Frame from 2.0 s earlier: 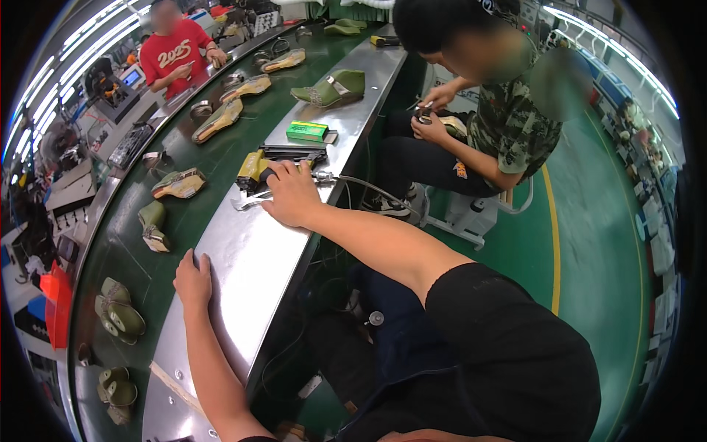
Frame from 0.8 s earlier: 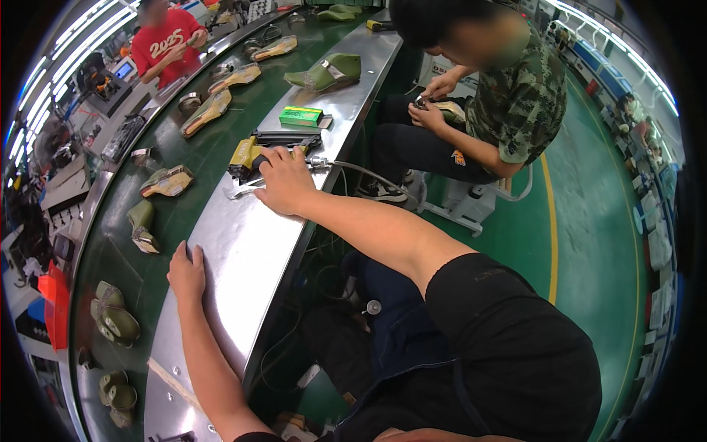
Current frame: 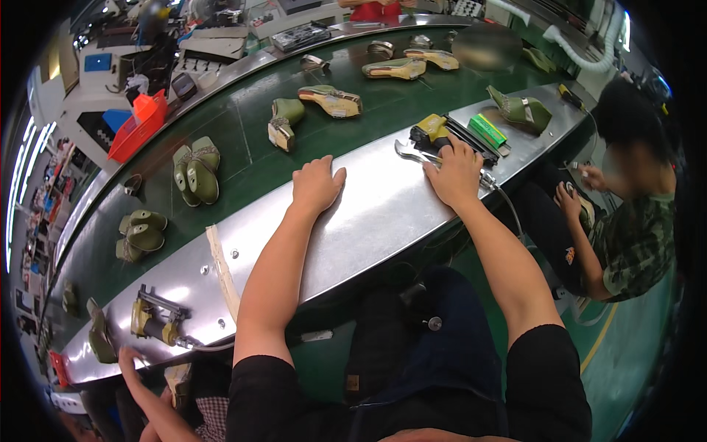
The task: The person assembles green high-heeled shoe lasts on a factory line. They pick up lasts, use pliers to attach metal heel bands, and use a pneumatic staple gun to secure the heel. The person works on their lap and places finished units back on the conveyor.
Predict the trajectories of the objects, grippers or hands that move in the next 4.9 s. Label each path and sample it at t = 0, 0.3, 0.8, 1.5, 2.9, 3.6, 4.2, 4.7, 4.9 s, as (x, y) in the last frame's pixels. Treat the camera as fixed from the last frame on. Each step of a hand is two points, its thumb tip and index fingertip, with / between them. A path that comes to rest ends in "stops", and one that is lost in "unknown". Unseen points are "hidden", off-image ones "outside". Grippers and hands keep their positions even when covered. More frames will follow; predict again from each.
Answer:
green shoe last with glittery strap: (394, 70) (394, 70) (394, 70) (394, 70) (394, 70) (394, 77) (398, 40) (390, 60) (390, 71)
metallic heel band loop: (380, 49) (380, 49) (380, 49) (380, 49) (380, 49) (380, 49) (380, 49) (370, 59) (365, 73)
left hand: (343, 171)/(329, 159) (343, 171)/(329, 159) (344, 170)/(330, 158) (342, 169)/(329, 159) (335, 126)/(336, 125) (342, 134)/(344, 134) (351, 135)/(351, 136) (357, 132)/(356, 133) (356, 130)/(353, 130)
right hand: (428, 165)/(444, 156) (429, 165)/(444, 155) (431, 164)/(445, 155) (426, 163)/(442, 152) (407, 82)/(410, 61) (411, 88)/(413, 66) (399, 51)/(409, 45) (405, 58)/(403, 56) (415, 69)/(407, 61)

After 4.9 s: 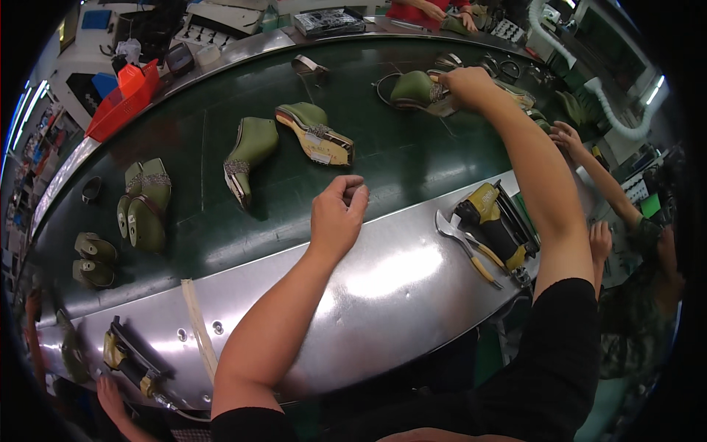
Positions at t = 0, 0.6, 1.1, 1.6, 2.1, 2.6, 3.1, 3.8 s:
green shoe last with glittery strap: (420, 92) (398, 219) (387, 305) (405, 293) (403, 275) stops
metallic heel band loop: (388, 88) (392, 182) (392, 182) (383, 173) (471, 302) outside (464, 409) (457, 355)
left hand: (366, 189)/(361, 183) (362, 203)/(370, 178) (402, 391)/(410, 361) (448, 362)/(461, 341) (452, 361)/(430, 329) (416, 406)/(439, 385) (444, 368)/(438, 351) (450, 305)/(439, 295)
right hand: (458, 104)/(450, 89) (472, 256)/(466, 233) (409, 266)/(386, 253) (396, 188)/(392, 164) (462, 316)/(485, 268) outside/(474, 426) (478, 414)/(484, 406) (444, 376)/(481, 338)

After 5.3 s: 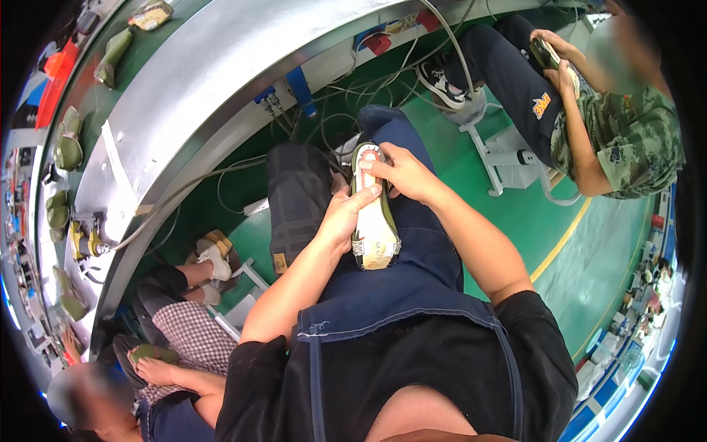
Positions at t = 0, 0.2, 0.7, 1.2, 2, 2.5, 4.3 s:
metallic heel band loop: (365, 149) (362, 152) (358, 142) (361, 145) (359, 147) (358, 147) (359, 168)
left hand: (376, 188)/(372, 185) (372, 188)/(372, 188) (348, 152)/(348, 145) (351, 153)/(351, 139) (352, 150)/(352, 143) (353, 151)/(351, 143) (373, 214)/(359, 203)
right hand: (365, 165)/(375, 165) (360, 166)/(373, 165) (363, 148)/(363, 142) (370, 151)/(367, 137) (368, 150)/(367, 147) (364, 150)/(365, 145) (363, 203)/(383, 203)

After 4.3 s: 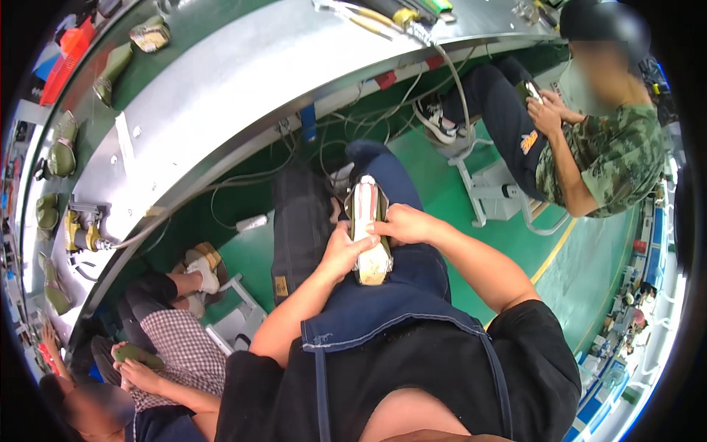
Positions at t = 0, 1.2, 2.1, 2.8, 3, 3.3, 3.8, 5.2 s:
green shoe last with glittery strap: (369, 229) (370, 223) (369, 223) (374, 226) (374, 226) (374, 226) (377, 228) (393, 230)
metallic heel band loop: (366, 193) (381, 194) (382, 196) (383, 207) (383, 208) (383, 209) (385, 210) (383, 191)
yellow-handled pliers: (359, 14) (387, 168) (412, 208) (406, 211) (405, 211) (402, 212) (398, 219) (405, 207)
left hand: (376, 236)/(362, 225) (377, 231)/(347, 194) (378, 232)/(360, 196) (384, 235)/(363, 197) (384, 235)/(365, 199) (385, 236)/(367, 200) (381, 231)/(372, 206) (401, 216)/(392, 223)
right hand: (369, 226)/(384, 227) (392, 185)/(394, 175) (433, 220)/(425, 211) (419, 224)/(424, 216) (420, 223)/(422, 215) (425, 216)/(422, 211) (424, 219)/(420, 211) (418, 220)/(403, 189)

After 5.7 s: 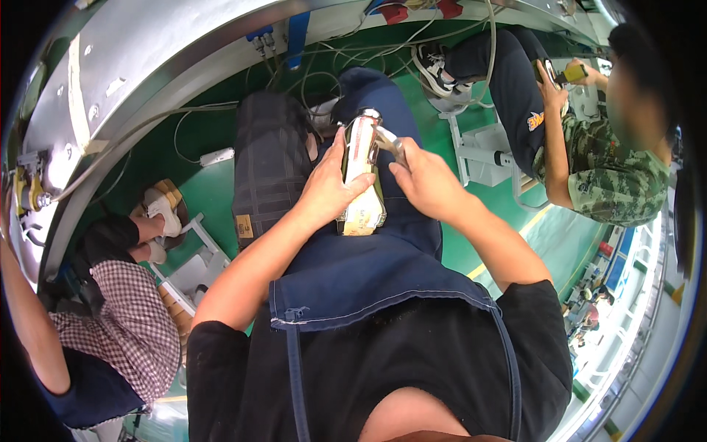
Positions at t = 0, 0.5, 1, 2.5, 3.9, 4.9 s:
metallic heel band loop: (372, 138) (352, 138) (355, 134) (367, 125) (365, 125) (358, 126)
yellow-handled pliers: (393, 147) (368, 158) (365, 159) (376, 150) (374, 157) hidden
left hand: (372, 179)/(346, 132) (360, 180)/(336, 137) (347, 90)/(375, 103) (364, 82)/(387, 104) (354, 117)/(353, 101) (351, 147)/(353, 146)
right hand: (395, 170)/(391, 145) (407, 174)/(392, 165) (394, 178)/(383, 163) (408, 172)/(405, 160) (402, 170)/(402, 167) outside

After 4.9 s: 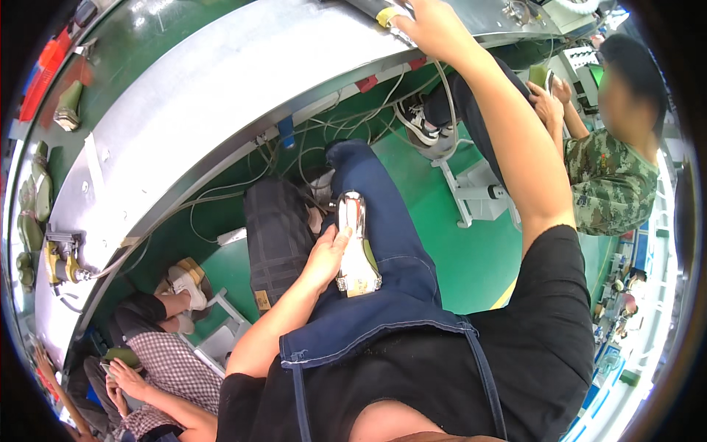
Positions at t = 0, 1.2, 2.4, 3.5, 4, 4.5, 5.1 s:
green shoe last with glittery strap: (356, 245) (358, 251) (354, 255) (354, 253) (333, 253) (348, 288) (362, 298)
metallic heel band loop: (350, 208) (354, 211) (352, 217) (350, 217) (353, 295) (364, 325) (378, 325)
yellow and black pneumatic staple gun: (381, 9) (406, 243) (422, 123) hidden hidden hidden hidden
left hand: (347, 230)/(350, 225) (347, 236)/(343, 230) (367, 265)/(354, 235) (364, 254)/(356, 228) (357, 264)/(302, 200) (364, 291)/(311, 223) (370, 286)/(334, 254)
right hand: (387, 19)/(390, 9) (428, 270)/(420, 253) (421, 166)/(420, 131) (338, 111)/(336, 84) (383, 279)/(379, 263) (373, 348)/(364, 281) (397, 342)/(374, 272)

